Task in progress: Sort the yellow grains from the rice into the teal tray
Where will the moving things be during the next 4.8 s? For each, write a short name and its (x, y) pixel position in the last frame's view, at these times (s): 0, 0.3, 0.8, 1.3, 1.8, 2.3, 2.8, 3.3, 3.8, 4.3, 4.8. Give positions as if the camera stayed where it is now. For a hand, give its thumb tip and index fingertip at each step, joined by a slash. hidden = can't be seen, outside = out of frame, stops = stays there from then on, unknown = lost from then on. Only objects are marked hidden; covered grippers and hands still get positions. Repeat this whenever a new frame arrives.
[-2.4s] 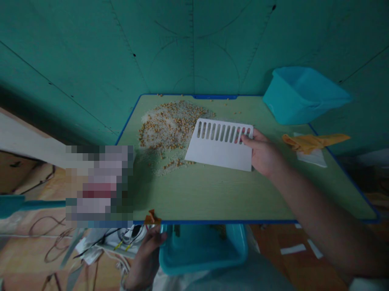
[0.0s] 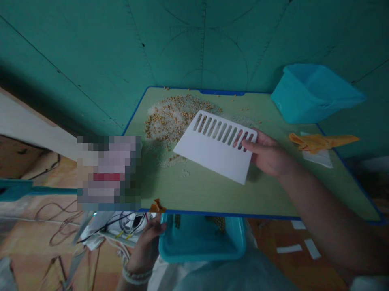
white slotted scraper: (218, 147) (217, 130) (186, 129) (175, 134) (180, 146) (188, 146) (192, 150) (196, 160) (243, 159) (254, 192) (252, 157)
shallow teal tray: (203, 237) (199, 238) (193, 239) (190, 238) (191, 239) (194, 239) (195, 239) (194, 238) (207, 237) (215, 234) (209, 232)
yellow grains mixed with rice: (175, 118) (175, 118) (153, 119) (167, 107) (169, 114) (172, 113) (175, 114) (178, 118) (178, 121) stops
left hand: (167, 226)/(173, 216) (166, 226)/(172, 218) (161, 232)/(169, 226) (159, 231)/(167, 224) (160, 230)/(168, 224) (161, 231)/(170, 223) (163, 230)/(171, 222) (162, 228)/(169, 222) (176, 223)/(180, 223) (184, 218)/(189, 210) (178, 219)/(178, 219)
right hand: (240, 144)/(240, 138) (239, 133)/(241, 126) (202, 125)/(206, 117) (191, 127)/(193, 120) (197, 134)/(196, 126) (205, 136)/(205, 129) (209, 142)/(209, 136) (215, 151)/(214, 144) (263, 154)/(259, 146) (278, 188)/(272, 172) (274, 155)/(271, 144)

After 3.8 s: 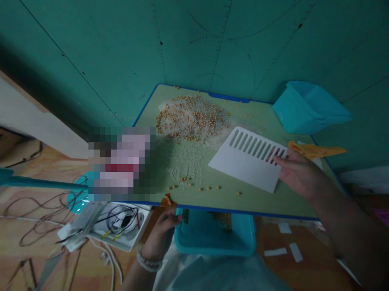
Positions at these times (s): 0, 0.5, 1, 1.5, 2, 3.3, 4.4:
white slotted scraper: (250, 159) (260, 191) (260, 158) (248, 154) (226, 156) (218, 173) (215, 177)
shallow teal tray: (215, 231) (223, 229) (216, 227) (212, 226) (211, 227) (205, 226) (205, 226)
left hand: (185, 218)/(188, 218) (193, 213)/(197, 206) (185, 214)/(185, 214) (181, 215)/(182, 215) (181, 215)/(183, 215) (176, 214)/(178, 217) (175, 215)/(180, 216)
right hand: (270, 156)/(267, 148) (283, 187)/(276, 174) (280, 158)/(277, 148) (269, 152)/(268, 144) (248, 152)/(248, 146) (239, 166)/(237, 159) (237, 170)/(234, 163)

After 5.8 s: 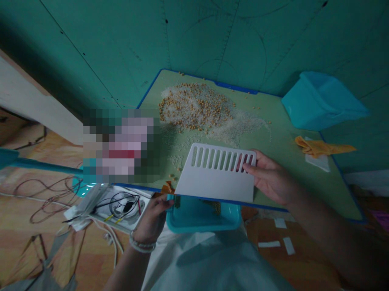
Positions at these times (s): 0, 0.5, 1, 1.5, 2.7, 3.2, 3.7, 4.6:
white slotted scraper: (218, 172) (226, 158) (218, 157) (209, 160) (203, 166) (186, 176) (200, 166) (243, 140)
shallow teal tray: (204, 213) (201, 213) (198, 212) (197, 212) (182, 213) (154, 215) (166, 215) (178, 218)
left hand: (176, 201)/(180, 202) (173, 202)/(176, 199) (170, 201)/(174, 198) (169, 201)/(172, 200) (150, 205)/(158, 200) (119, 212)/(123, 207) (134, 210)/(133, 212) (149, 210)/(152, 208)
right hand: (242, 164)/(241, 158) (248, 154)/(249, 148) (240, 153)/(241, 147) (232, 155)/(233, 148) (230, 162)/(230, 154) (210, 168)/(210, 160) (222, 163)/(224, 155) (258, 144)/(267, 135)

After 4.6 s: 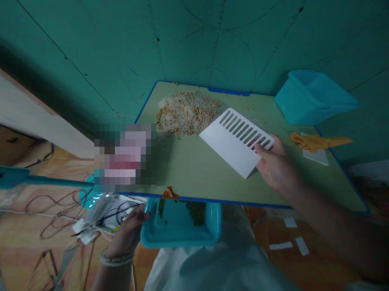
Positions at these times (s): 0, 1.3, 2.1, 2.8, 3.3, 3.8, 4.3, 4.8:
white slotted scraper: (238, 141) (249, 121) (255, 103) (234, 102) (230, 118) (225, 122) (208, 118) (205, 129)
shallow teal tray: (182, 222) (201, 224) (202, 222) (206, 222) stops
yellow grains mixed with rice: (188, 114) (188, 114) (188, 114) (188, 112) (185, 112) (181, 113) (173, 111) (186, 103)
left hand: (153, 216)/(156, 214) (171, 213)/(177, 209) (173, 210)/(175, 206) (177, 208)/(178, 204) (178, 208)/(176, 206) (179, 209)/(181, 207) (179, 209)/(181, 206) (179, 207)/(181, 202)
right hand: (252, 144)/(260, 135) (264, 118)/(270, 111) (273, 102)/(278, 93) (250, 100)/(255, 92) (247, 114)/(250, 107) (242, 118)/(245, 111) (224, 111)/(226, 105) (222, 118)/(223, 111)

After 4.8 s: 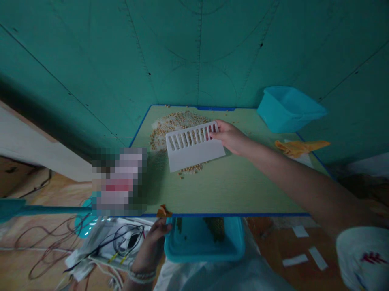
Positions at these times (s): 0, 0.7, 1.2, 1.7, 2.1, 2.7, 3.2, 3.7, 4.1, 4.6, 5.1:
white slotted scraper: (194, 146) (193, 159) (191, 166) (200, 179) (209, 208) (219, 143) (207, 153) (209, 167) (210, 173) (217, 189) (224, 166)
shallow teal tray: (204, 238) (205, 237) (204, 238) (207, 236) (209, 236) (209, 236) (208, 235) (209, 235) (209, 235) (219, 234) (212, 233)
yellow grains mixed with rice: (176, 125) (180, 128) (181, 131) (183, 133) (182, 134) (177, 133) (176, 130) (182, 131) (183, 132) stops
right hand: (208, 136)/(208, 130) (206, 145)/(205, 138) (205, 151)/(203, 145) (214, 166)/(215, 159) (224, 186)/(225, 181) (233, 138)/(234, 132) (221, 144)/(221, 138) (223, 156)/(222, 149) (225, 162)/(224, 155) (235, 180)/(233, 173) (243, 161)/(241, 154)

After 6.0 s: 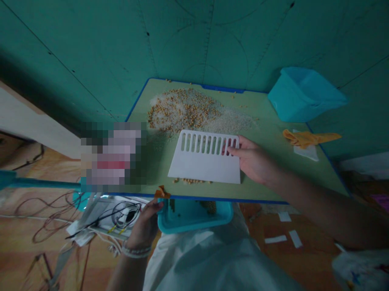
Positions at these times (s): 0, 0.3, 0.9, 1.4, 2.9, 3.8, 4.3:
white slotted scraper: (207, 157) (205, 161) (206, 167) (207, 168) (208, 170) (209, 172) (214, 171)
shallow teal tray: (196, 215) (195, 214) (197, 214) (198, 214) (205, 216) stops
left hand: (166, 204)/(169, 203) (166, 203)/(168, 202) (168, 202)/(169, 205) (169, 203)/(168, 204) (174, 205)/(180, 198) stops
right hand: (225, 149)/(226, 143) (225, 152)/(226, 146) (226, 157)/(226, 150) (227, 159)/(226, 152) (228, 161)/(227, 153) (229, 160)/(228, 154) (237, 160)/(234, 152)

